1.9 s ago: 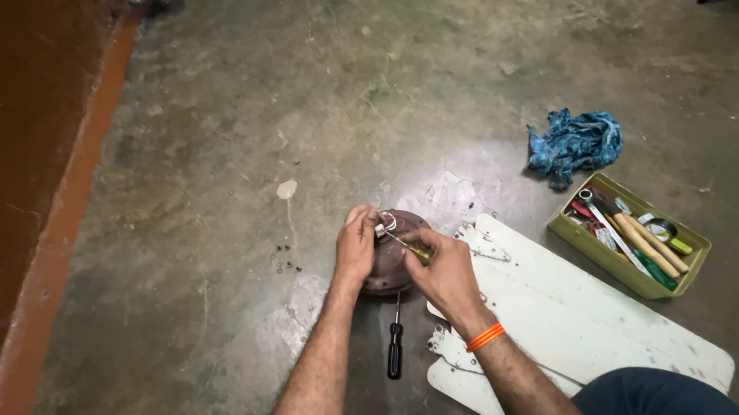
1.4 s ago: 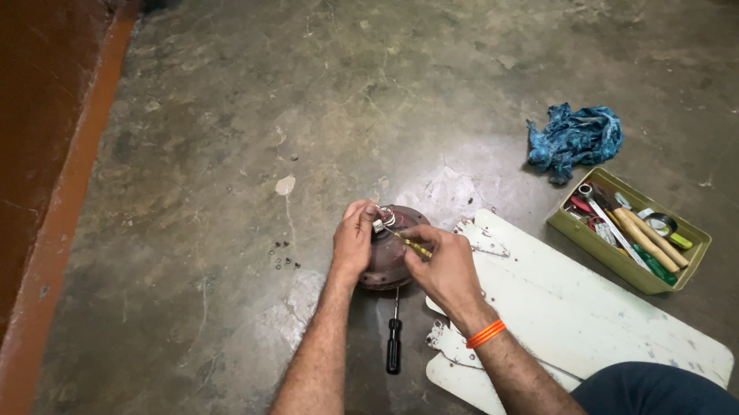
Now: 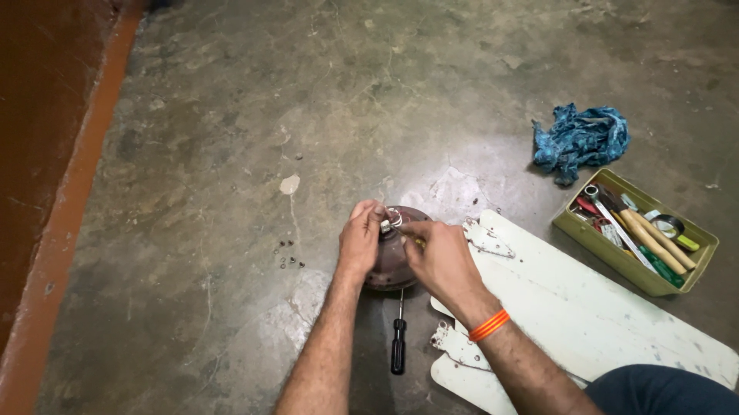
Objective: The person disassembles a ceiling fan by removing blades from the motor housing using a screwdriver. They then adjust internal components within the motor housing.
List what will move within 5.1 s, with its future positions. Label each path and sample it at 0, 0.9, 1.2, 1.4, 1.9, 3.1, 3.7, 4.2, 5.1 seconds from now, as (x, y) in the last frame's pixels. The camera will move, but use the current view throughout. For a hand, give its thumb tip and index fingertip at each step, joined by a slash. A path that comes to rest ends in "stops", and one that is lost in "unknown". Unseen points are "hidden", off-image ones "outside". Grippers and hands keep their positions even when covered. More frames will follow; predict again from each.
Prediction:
right hand: (411, 243)/(407, 228) (413, 248)/(400, 230) (422, 260)/(403, 227) (408, 248)/(403, 237) (414, 246)/(408, 237) (405, 241)/(416, 243) (406, 245)/(405, 239) (406, 244)/(409, 240) (403, 247)/(400, 235)

